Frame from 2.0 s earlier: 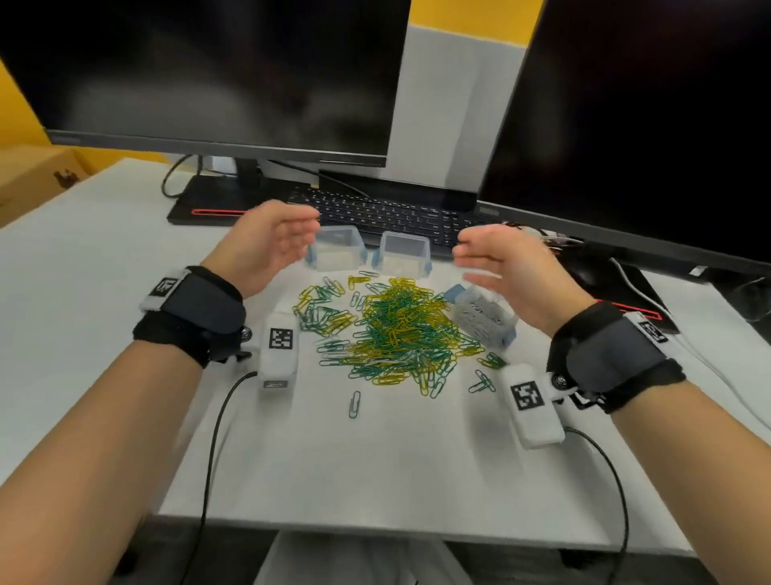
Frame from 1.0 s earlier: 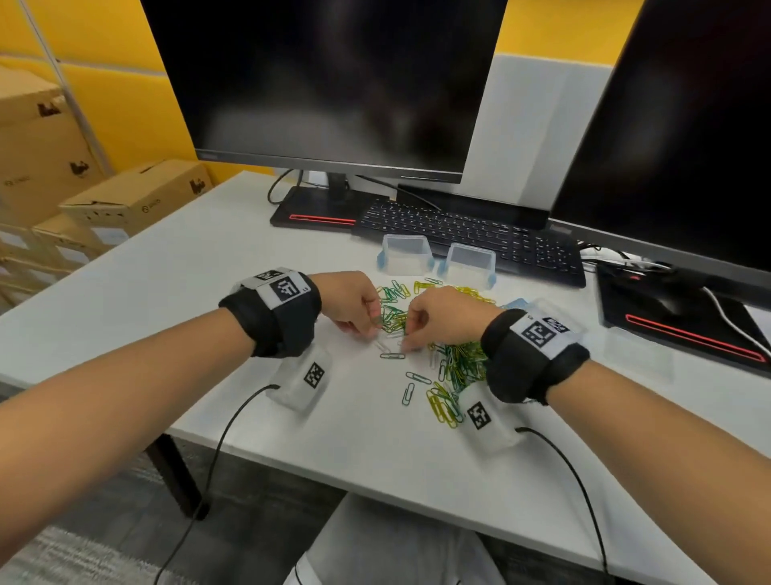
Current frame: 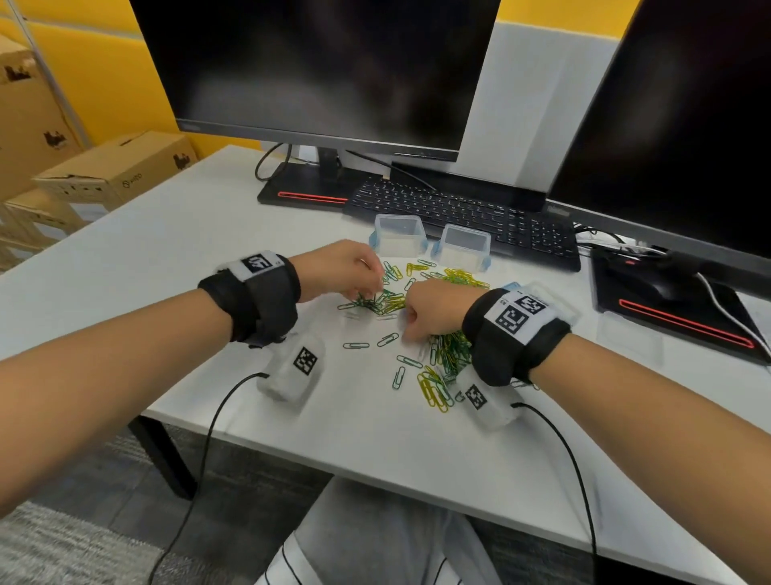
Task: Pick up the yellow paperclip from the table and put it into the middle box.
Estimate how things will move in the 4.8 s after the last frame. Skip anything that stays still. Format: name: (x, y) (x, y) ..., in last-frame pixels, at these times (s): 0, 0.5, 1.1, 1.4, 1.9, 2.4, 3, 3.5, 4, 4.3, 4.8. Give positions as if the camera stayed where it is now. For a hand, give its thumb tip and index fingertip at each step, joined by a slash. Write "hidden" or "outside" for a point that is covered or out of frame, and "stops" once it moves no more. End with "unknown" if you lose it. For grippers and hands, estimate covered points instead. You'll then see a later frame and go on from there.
clear box of white paperclips: (538, 300) (538, 300) (538, 300) (538, 300) (538, 300) (538, 300) (538, 300) (550, 319) (557, 305) stops
small bunch of white paperclips: hidden (351, 292) (370, 304) (391, 297) (427, 284) (466, 270) hidden hidden hidden hidden hidden
small bunch of white paperclips: hidden (415, 295) hidden hidden hidden (477, 327) hidden hidden hidden hidden hidden
left hand: (380, 285)/(384, 281) (360, 321)/(356, 312) (380, 294)/(396, 292) (438, 352)/(409, 347) (429, 310)/(433, 310) (463, 225)/(497, 254) (478, 191)/(510, 228) (455, 358)/(464, 353) (416, 344)/(428, 342) (424, 360)/(429, 347) (422, 344)/(431, 342)
right hand: (405, 335)/(423, 329) (390, 289)/(391, 296) (412, 290)/(414, 295) (447, 286)/(450, 303) (446, 325)/(462, 334) (478, 281)/(455, 307) (591, 240)/(554, 241) (537, 297)/(537, 291) (480, 357)/(481, 355) (500, 336)/(487, 337) (468, 335)/(472, 339)

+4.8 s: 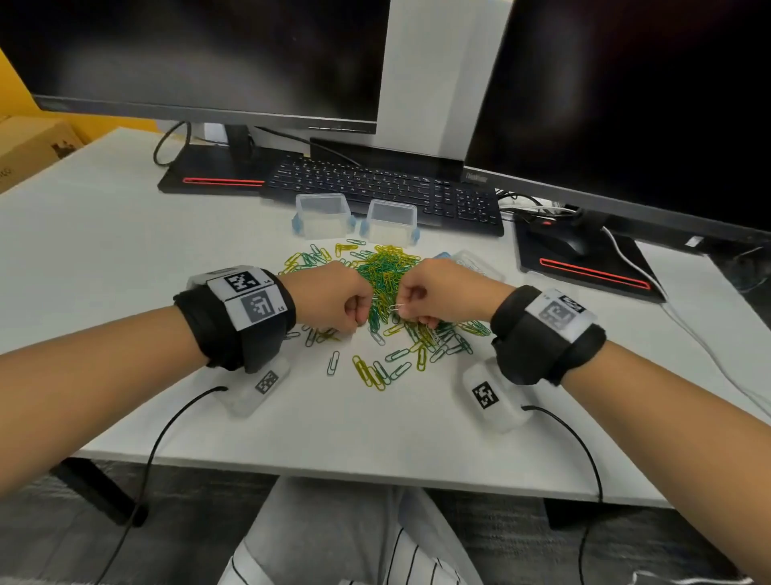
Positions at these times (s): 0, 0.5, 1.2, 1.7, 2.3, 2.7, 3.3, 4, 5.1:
left hand: (356, 325)/(365, 322) (329, 267)/(337, 265) (361, 272)/(359, 272) (423, 332)/(412, 327) (417, 322)/(414, 311) (412, 317)/(410, 313) (411, 309)/(414, 290) (415, 281)/(415, 258) (444, 226)/(458, 233)
right hand: (400, 310)/(405, 313) (368, 329)/(395, 330) (432, 295)/(441, 302) (445, 298)/(450, 300) (436, 359)/(436, 349) (469, 409)/(493, 385) (424, 290)/(425, 301) (431, 275)/(437, 286) (486, 245)/(490, 257)

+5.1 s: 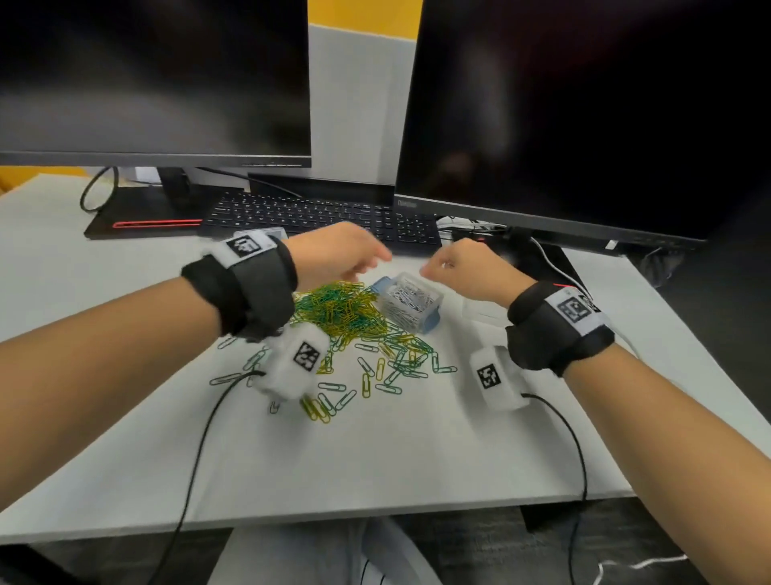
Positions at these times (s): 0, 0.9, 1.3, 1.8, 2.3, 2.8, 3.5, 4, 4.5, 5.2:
clear box of white paperclips: (407, 302) (407, 302) (413, 294) (418, 282) (422, 272) stops
pile of green and yellow paperclips: (349, 323) (349, 323) (349, 323) (332, 317) (324, 341) (316, 345) stops
left hand: (375, 254)/(389, 260) (395, 286)/(395, 288) (370, 246)/(372, 256) (315, 326)/(321, 282) (288, 315)/(292, 313) (277, 304)/(282, 306) (351, 341)/(353, 322) (360, 330)/(353, 340) (370, 312)/(371, 287) (314, 289)/(309, 270)
right hand: (419, 268)/(426, 278) (422, 287)/(406, 285) (406, 304)/(428, 281) (353, 307)/(353, 278) (386, 303)/(374, 305) (409, 340)/(398, 330) (416, 330)/(405, 321) (391, 307)/(399, 312) (367, 315)/(374, 320) (366, 254)/(359, 257)

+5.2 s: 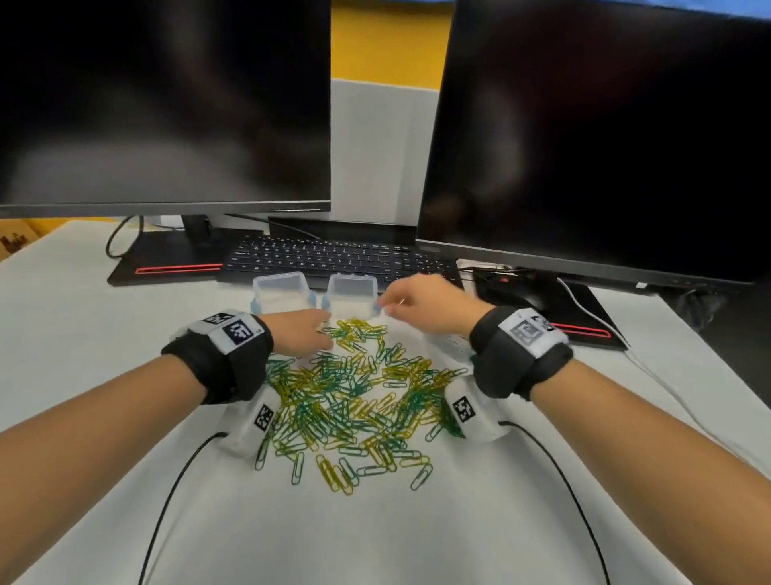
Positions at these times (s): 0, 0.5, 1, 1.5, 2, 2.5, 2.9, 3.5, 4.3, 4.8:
yellow paperclip: hidden hidden hidden (362, 351) (372, 301) (363, 310) (356, 317) stops
left hand: (334, 339)/(328, 316) (319, 342)/(320, 323) (259, 382)/(283, 342) (338, 357)/(354, 338) (331, 337)/(342, 329) (324, 362)/(328, 346) (318, 369)/(317, 366) (307, 361)/(314, 349) (318, 358)/(327, 357) (284, 354)/(295, 374)
right hand: (388, 302)/(380, 304) (366, 305)/(344, 312) (355, 315)/(340, 310) (361, 347)/(354, 345) (382, 296)/(368, 284) (346, 327)/(339, 327) (343, 369)/(344, 361) (354, 349)/(357, 352) (369, 351)/(367, 355) (362, 370)/(382, 373)

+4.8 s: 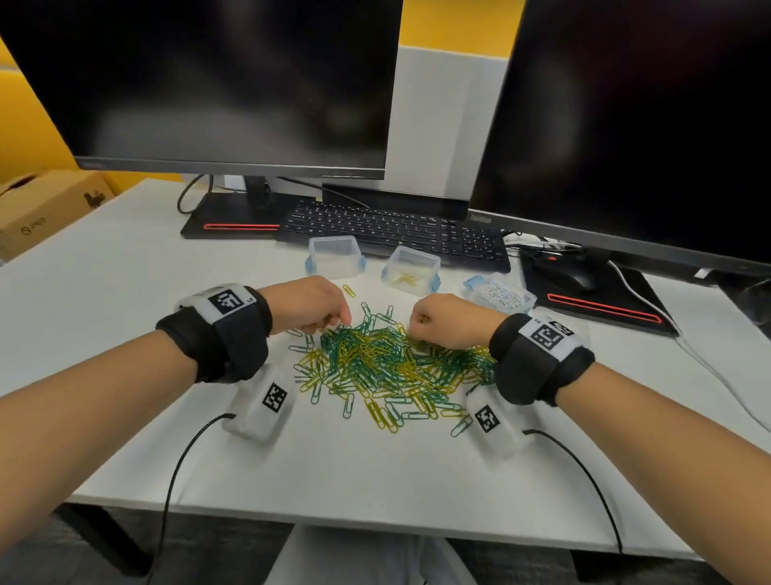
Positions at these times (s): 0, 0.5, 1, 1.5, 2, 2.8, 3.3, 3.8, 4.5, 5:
clear box with blue latches: (411, 270) (411, 270) (411, 270) (410, 266) (413, 286) (418, 290) stops
linked yellow and green paperclips: hidden (358, 330) (411, 243) hidden hidden hidden (422, 265) (428, 243) (422, 244) (428, 270)
left hand: (339, 306)/(349, 324) (351, 340)/(343, 339) (358, 240)/(375, 243) (369, 242)/(386, 238) (394, 281)/(396, 282) (387, 279)/(401, 279) (394, 258)/(407, 258) (419, 257)/(427, 262) (418, 240)/(423, 234) (417, 268)/(422, 272)
right hand: (408, 329)/(426, 334) (368, 332)/(361, 324) (416, 238)/(415, 246) (422, 247)/(408, 255) (421, 263)/(408, 272) (428, 286)/(429, 284) (432, 265)/(424, 259) (436, 245)/(429, 237) (434, 254)/(423, 239) (448, 284)/(435, 282)

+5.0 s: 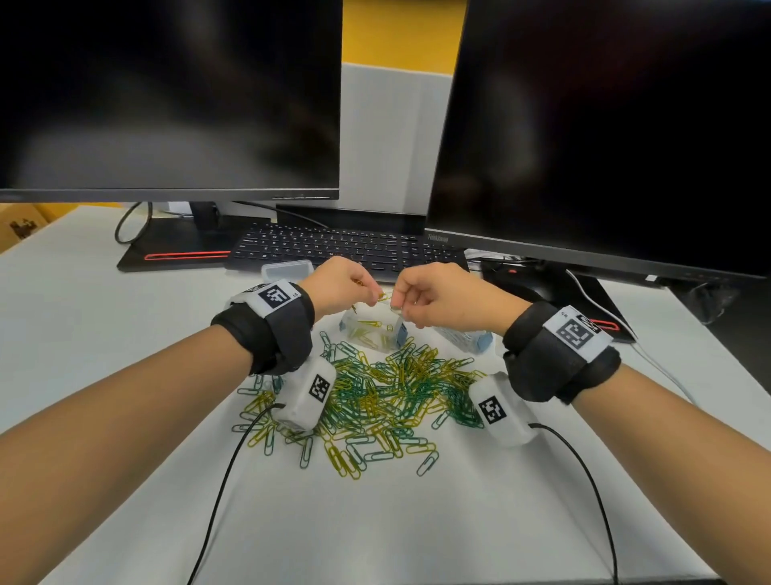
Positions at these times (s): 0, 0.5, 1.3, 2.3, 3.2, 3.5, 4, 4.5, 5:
linked yellow and green paperclips: (385, 296) (389, 277) (379, 274) (381, 261) hidden hidden hidden hidden hidden
yellow paperclip: hidden hidden hidden hidden hidden hidden (426, 342) (438, 359) (426, 324)
left hand: (375, 294)/(380, 297) (371, 270)/(390, 254) (375, 280)/(394, 253) (373, 263)/(379, 264) (397, 374)/(402, 362) (403, 383)/(405, 376) (415, 347)/(417, 342) (431, 362)/(435, 358) (416, 336)/(424, 330)
right hand: (407, 311)/(393, 309) (383, 291)/(394, 278) (385, 279)/(387, 273) (386, 271)/(392, 271) (436, 352)/(415, 347) (432, 366)/(429, 357) (460, 342)/(451, 339) (440, 354)/(442, 358) (476, 336)/(466, 349)

